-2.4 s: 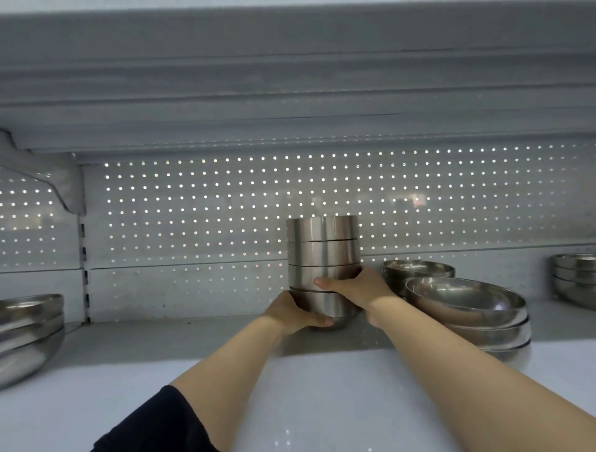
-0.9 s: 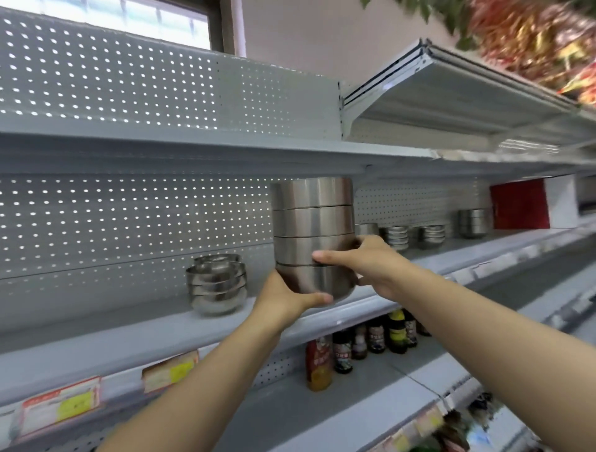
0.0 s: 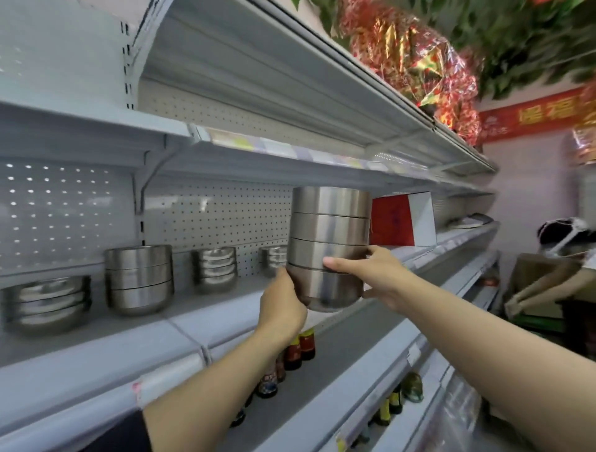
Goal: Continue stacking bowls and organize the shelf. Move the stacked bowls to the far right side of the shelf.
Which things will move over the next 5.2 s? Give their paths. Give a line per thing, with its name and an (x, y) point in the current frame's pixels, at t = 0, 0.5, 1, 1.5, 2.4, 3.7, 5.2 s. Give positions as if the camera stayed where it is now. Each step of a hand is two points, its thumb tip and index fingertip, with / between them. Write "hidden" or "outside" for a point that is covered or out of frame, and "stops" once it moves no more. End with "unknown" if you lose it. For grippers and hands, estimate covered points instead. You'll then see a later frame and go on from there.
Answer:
stack of four straight-sided steel bowls: (328, 246) (374, 219) (408, 221) (393, 222) (366, 230) (376, 225) (376, 225)
stack of three straight-sided steel bowls: (340, 241) (340, 241) (340, 241) (340, 241) (340, 241) (340, 241) (354, 234)
left hand: (297, 295)/(297, 273) (357, 252)/(352, 244) (395, 243)/(392, 240) (384, 239)/(378, 236) (360, 244)/(352, 241) (331, 226)/(327, 213) (344, 248)/(339, 247)
right hand: (321, 260)/(336, 254) (374, 224)/(383, 221) (412, 226)/(414, 223) (398, 226)/(396, 223) (372, 233)/(369, 228) (360, 230)/(348, 217) (359, 240)/(353, 232)

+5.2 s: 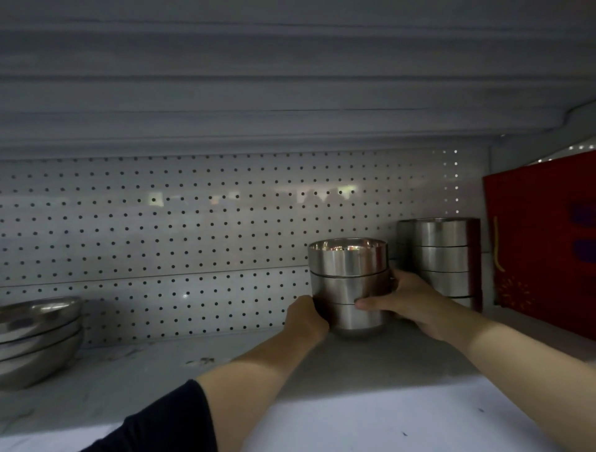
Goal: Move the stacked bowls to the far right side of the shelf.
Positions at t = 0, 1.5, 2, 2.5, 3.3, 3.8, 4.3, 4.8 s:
left hand: (319, 319)/(319, 311) (317, 327)/(320, 312) (289, 326)/(297, 309) outside outside outside outside outside
right hand: (353, 311)/(361, 277) (352, 308)/(361, 295) (353, 317)/(383, 315) (5, 442)/(68, 394) outside outside outside outside

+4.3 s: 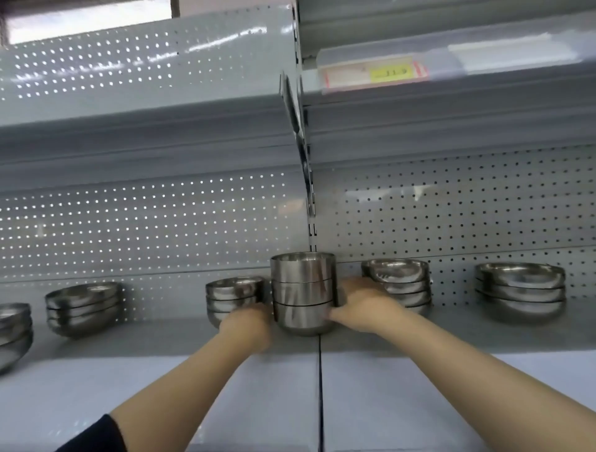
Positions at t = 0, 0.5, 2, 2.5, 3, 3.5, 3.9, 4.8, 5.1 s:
stack of three straight-sided steel bowls: (304, 292) (304, 292) (307, 293) (308, 288) (342, 282) (562, 268) outside outside (585, 273)
left hand: (260, 328)/(260, 317) (289, 324)/(275, 305) (285, 331)/(279, 308) (286, 325)/(280, 311) (320, 340)/(309, 315) (587, 332)/(556, 306) outside outside outside
right hand: (322, 310)/(337, 306) (291, 294)/(323, 269) (298, 304)/(319, 280) (294, 293)/(320, 276) (333, 300)/(354, 281) outside outside outside outside

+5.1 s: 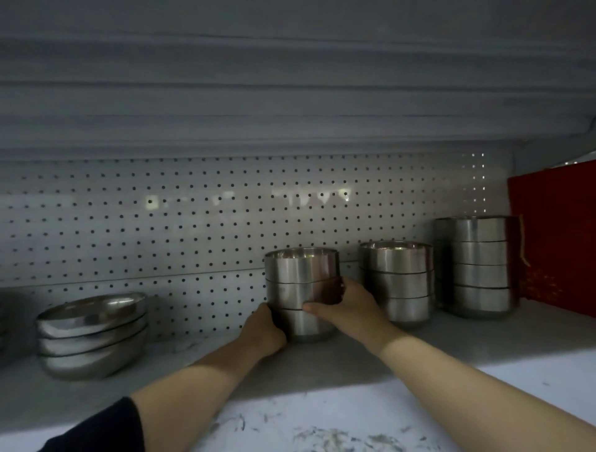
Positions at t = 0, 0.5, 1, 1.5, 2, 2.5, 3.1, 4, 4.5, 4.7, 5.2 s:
stack of three straight-sided steel bowls: (303, 293) (308, 292) (323, 281) stops
stack of four rounded steel bowls: outside outside outside outside outside outside outside (57, 288) (228, 295) (234, 299) (237, 307)
left hand: (281, 342)/(277, 314) (280, 336)/(274, 318) (53, 376)/(74, 359) outside outside outside outside outside (152, 349)/(158, 332) (176, 335)/(183, 323) (188, 345)/(195, 329)
right hand: (301, 305)/(318, 285) (299, 297)/(323, 282) (141, 363)/(162, 336) outside outside outside outside outside (143, 334)/(186, 300) (176, 325)/(203, 299) (189, 339)/(204, 310)

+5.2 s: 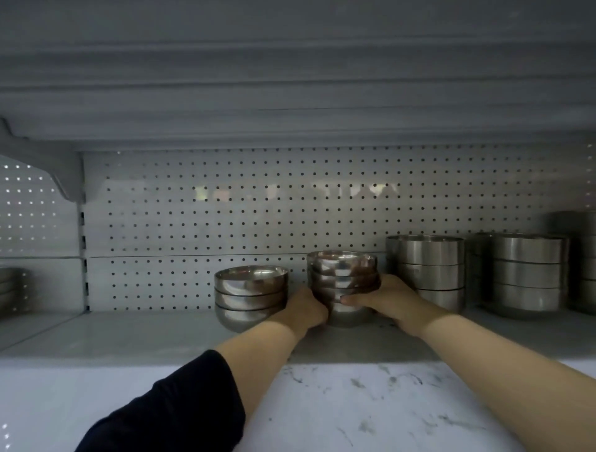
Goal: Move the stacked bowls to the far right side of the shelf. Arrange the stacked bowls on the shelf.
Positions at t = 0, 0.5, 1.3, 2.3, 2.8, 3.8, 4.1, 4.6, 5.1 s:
stack of three rounded steel bowls: (251, 296) (251, 296) (254, 298) (140, 298) stops
left hand: (323, 314)/(323, 302) (328, 325)/(325, 308) (222, 320)/(219, 314) outside/(18, 321) outside outside outside outside outside
right hand: (339, 307)/(342, 284) (341, 306)/(348, 286) (253, 323)/(254, 294) (44, 357)/(91, 338) outside outside outside outside outside

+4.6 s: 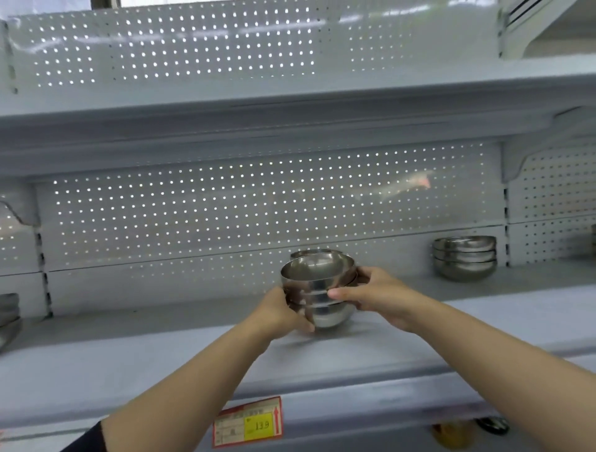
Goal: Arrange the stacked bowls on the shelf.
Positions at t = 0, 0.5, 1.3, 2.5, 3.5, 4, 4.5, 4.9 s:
stack of three rounded steel bowls: (319, 290) (574, 265) outside outside outside stops
left hand: (315, 330)/(312, 301) (591, 303)/(569, 270) outside outside outside outside outside outside
right hand: (326, 295)/(331, 283) outside outside outside outside outside outside outside

